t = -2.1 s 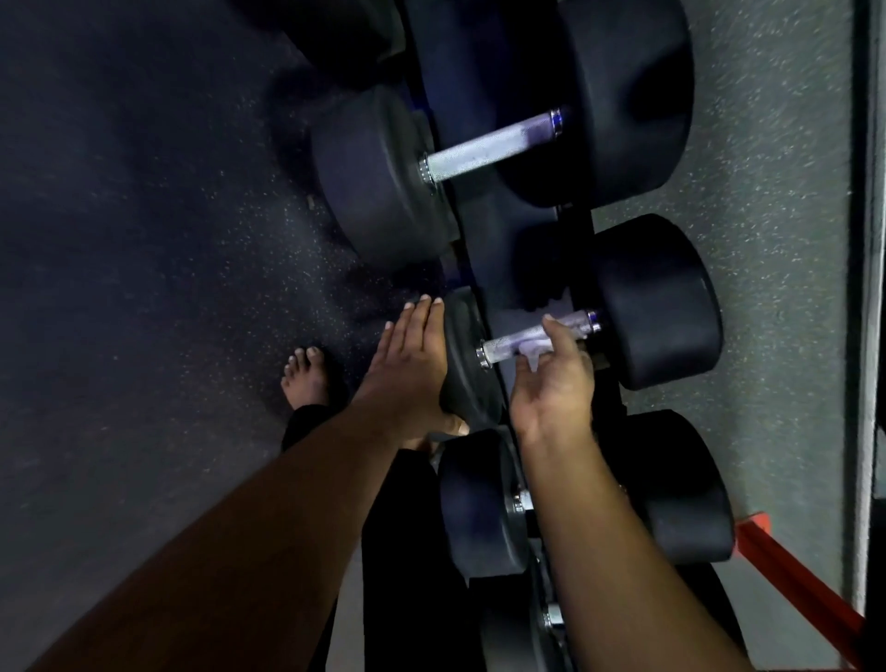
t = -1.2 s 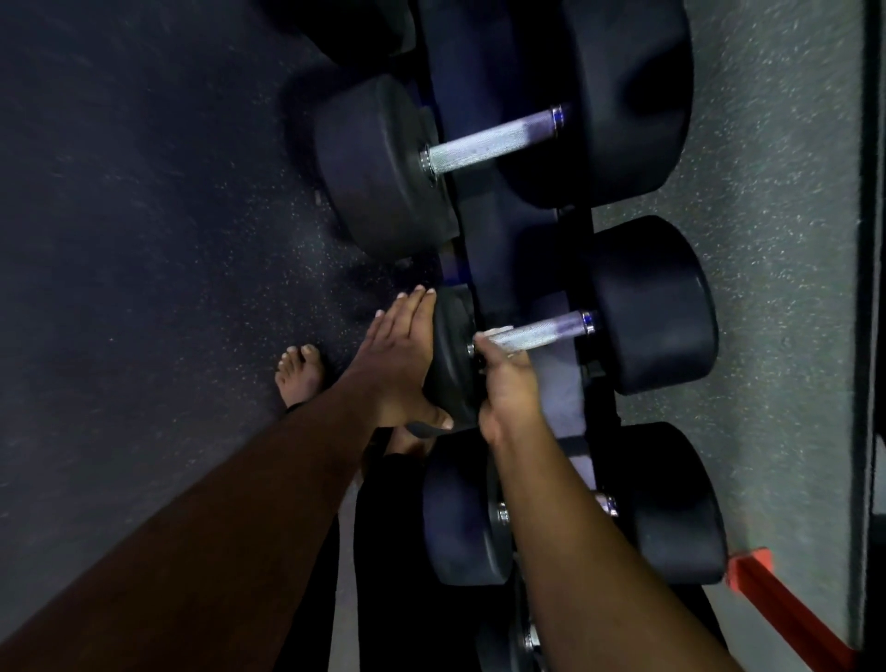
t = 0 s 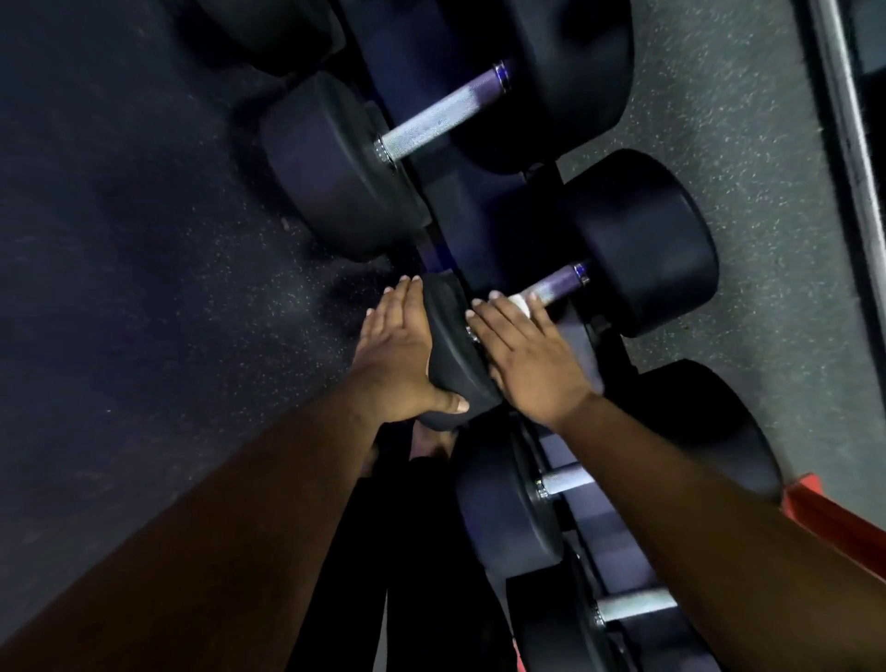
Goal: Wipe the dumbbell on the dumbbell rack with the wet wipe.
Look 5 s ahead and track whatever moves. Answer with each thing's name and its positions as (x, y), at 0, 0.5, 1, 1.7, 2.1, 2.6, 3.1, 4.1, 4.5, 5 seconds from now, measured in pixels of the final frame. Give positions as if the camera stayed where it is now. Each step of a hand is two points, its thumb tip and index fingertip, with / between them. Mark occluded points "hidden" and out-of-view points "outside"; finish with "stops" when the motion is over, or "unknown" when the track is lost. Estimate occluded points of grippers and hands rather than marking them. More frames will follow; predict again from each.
white wet wipe: (516, 305) (503, 315) (522, 325) (554, 341) (537, 278) (540, 295) (492, 338) (629, 512) (617, 476) (608, 456)
left hand: (464, 406)/(410, 272) (464, 406)/(410, 272) (465, 407)/(411, 272) (467, 405)/(409, 272) (469, 405)/(410, 271) (469, 405)/(409, 272) (466, 406)/(407, 271) (539, 566)/(490, 455) (548, 572)/(486, 445) (548, 572)/(487, 443)
right hand: (495, 356)/(482, 317) (511, 332)/(516, 302) (491, 323)/(519, 288) (556, 347)/(541, 330) (540, 258)/(542, 260) (540, 269)/(541, 271) (493, 346)/(482, 337) (630, 526)/(635, 515) (619, 464)/(629, 465) (610, 441)/(618, 439)

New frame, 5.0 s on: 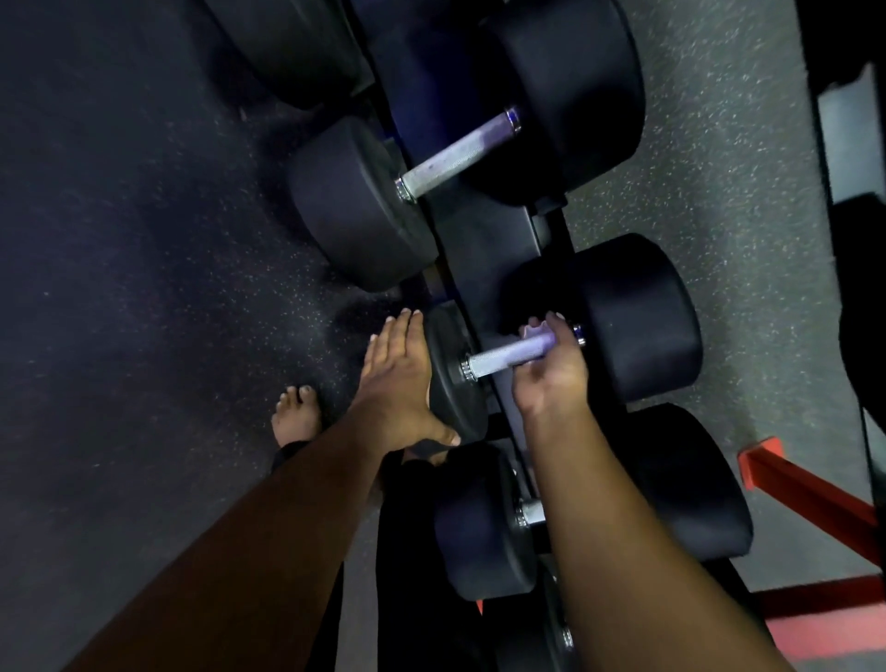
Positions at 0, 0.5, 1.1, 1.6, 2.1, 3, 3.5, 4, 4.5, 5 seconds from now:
white wet wipe: (537, 335) (539, 346) (544, 355) (461, 359) (505, 346) (514, 352) (523, 410) (556, 352) (551, 325) (529, 351)
right hand: (541, 320)/(548, 316) (529, 343)/(538, 328) (519, 376)/(523, 360) (480, 377)/(473, 346) (528, 357)/(519, 335) (529, 373)/(527, 342) (542, 423)/(526, 397) (543, 357)/(538, 347) (535, 312)/(540, 313) (508, 334)/(513, 333)

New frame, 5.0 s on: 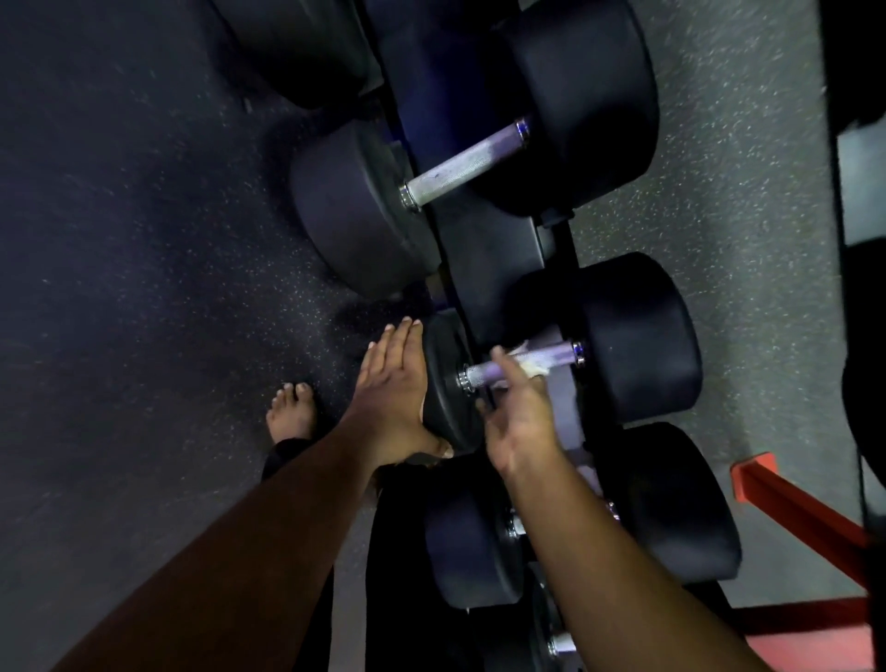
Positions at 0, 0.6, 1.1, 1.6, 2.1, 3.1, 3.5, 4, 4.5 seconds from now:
white wet wipe: (526, 366) (528, 385) (532, 405) (525, 380) (530, 371) (510, 385) (527, 458) (548, 546) (575, 536)
left hand: (454, 451)/(408, 317) (455, 452)/(411, 316) (453, 453)/(412, 319) (454, 452)/(410, 317) (453, 449)/(411, 316) (452, 450)/(412, 316) (453, 453)/(413, 318) (483, 580)/(462, 473) (515, 609)/(468, 481)
right hand: (506, 347)/(511, 347) (510, 389)/(521, 367) (528, 409)/(541, 387) (518, 374)/(522, 369) (532, 340)/(533, 348) (513, 377)/(507, 372) (501, 386)/(505, 342) (564, 551)/(575, 529) (596, 508)/(601, 518)

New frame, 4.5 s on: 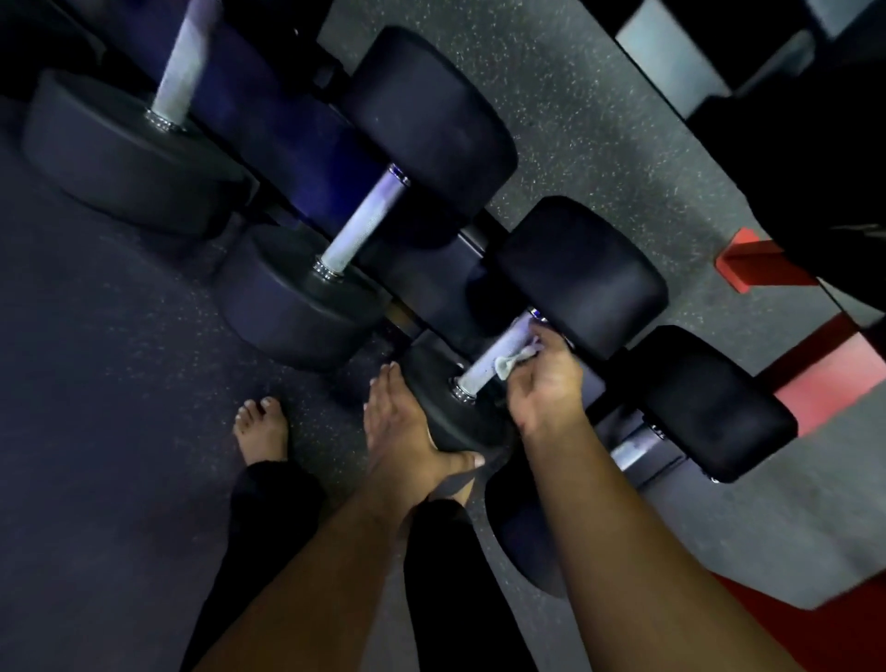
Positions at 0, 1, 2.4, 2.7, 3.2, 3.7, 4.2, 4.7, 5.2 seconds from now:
white wet wipe: (515, 360) (517, 351) (498, 388) (478, 374) (466, 384) (463, 392) (528, 364) (474, 391) (485, 411)
right hand: (523, 324)/(526, 326) (509, 324)/(510, 324) (477, 394)/(486, 403) (497, 376)/(480, 349) (497, 391)/(478, 355) (490, 396)/(466, 375) (527, 361)/(527, 341) (468, 362)/(477, 375) (503, 384)/(485, 361)

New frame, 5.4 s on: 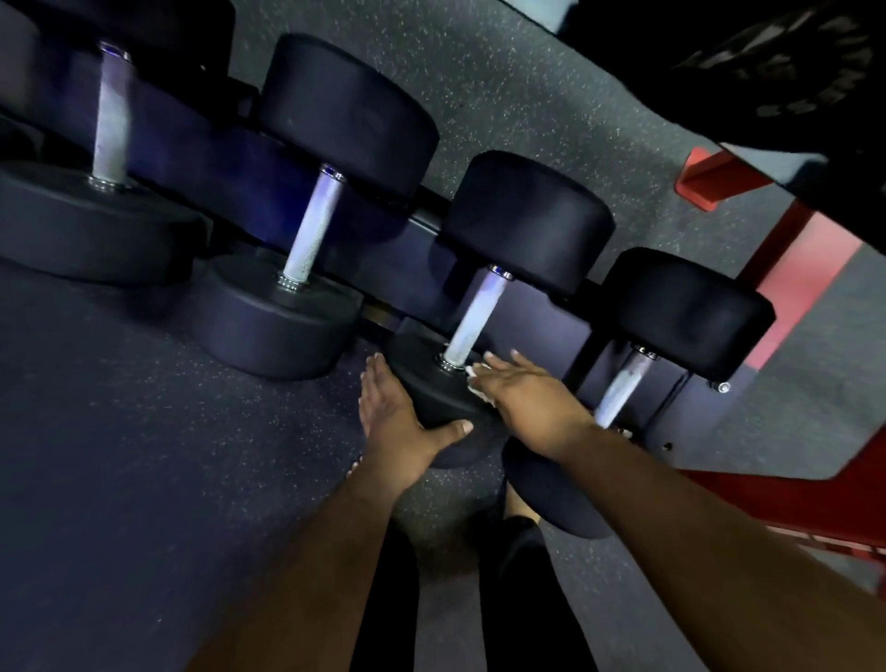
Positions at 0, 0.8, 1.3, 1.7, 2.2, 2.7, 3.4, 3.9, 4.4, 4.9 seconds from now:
white wet wipe: (479, 382) (624, 388) (620, 382) (605, 438) (615, 362) (590, 428) (611, 372) (599, 412) (599, 405) (599, 399)
left hand: (469, 424)/(372, 357) (630, 506)/(520, 431) (626, 507)/(520, 429) stops
right hand: (503, 392)/(470, 375) (608, 400)/(602, 391) (605, 364)/(608, 366) (623, 432)/(608, 424) (631, 414)/(595, 379) (633, 445)/(598, 413) (596, 361)/(603, 368) (591, 387)/(599, 386) (603, 377)/(609, 371) (597, 366)/(606, 367)

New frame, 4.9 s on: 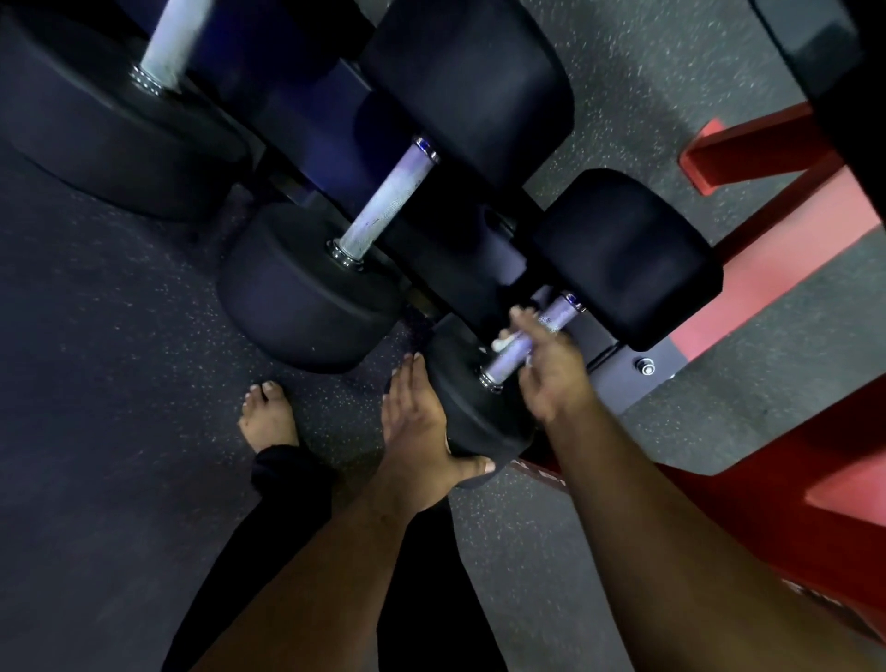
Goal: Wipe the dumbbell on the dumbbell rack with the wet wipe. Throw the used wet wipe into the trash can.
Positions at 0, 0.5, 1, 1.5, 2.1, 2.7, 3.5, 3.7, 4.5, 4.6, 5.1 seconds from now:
white wet wipe: (509, 342) (500, 389) (491, 381) (491, 376) (492, 370) (449, 467) hidden hidden hidden hidden hidden
left hand: (494, 459)/(410, 352) (495, 460)/(407, 351) (496, 460)/(408, 354) (494, 461)/(409, 353) (494, 460)/(406, 352) (431, 512)/(381, 429) unknown
right hand: (518, 305)/(528, 308) (511, 390)/(502, 381) (526, 381)/(501, 357) (540, 352)/(537, 307) (530, 378)/(503, 352) (449, 474)/(446, 458) unknown

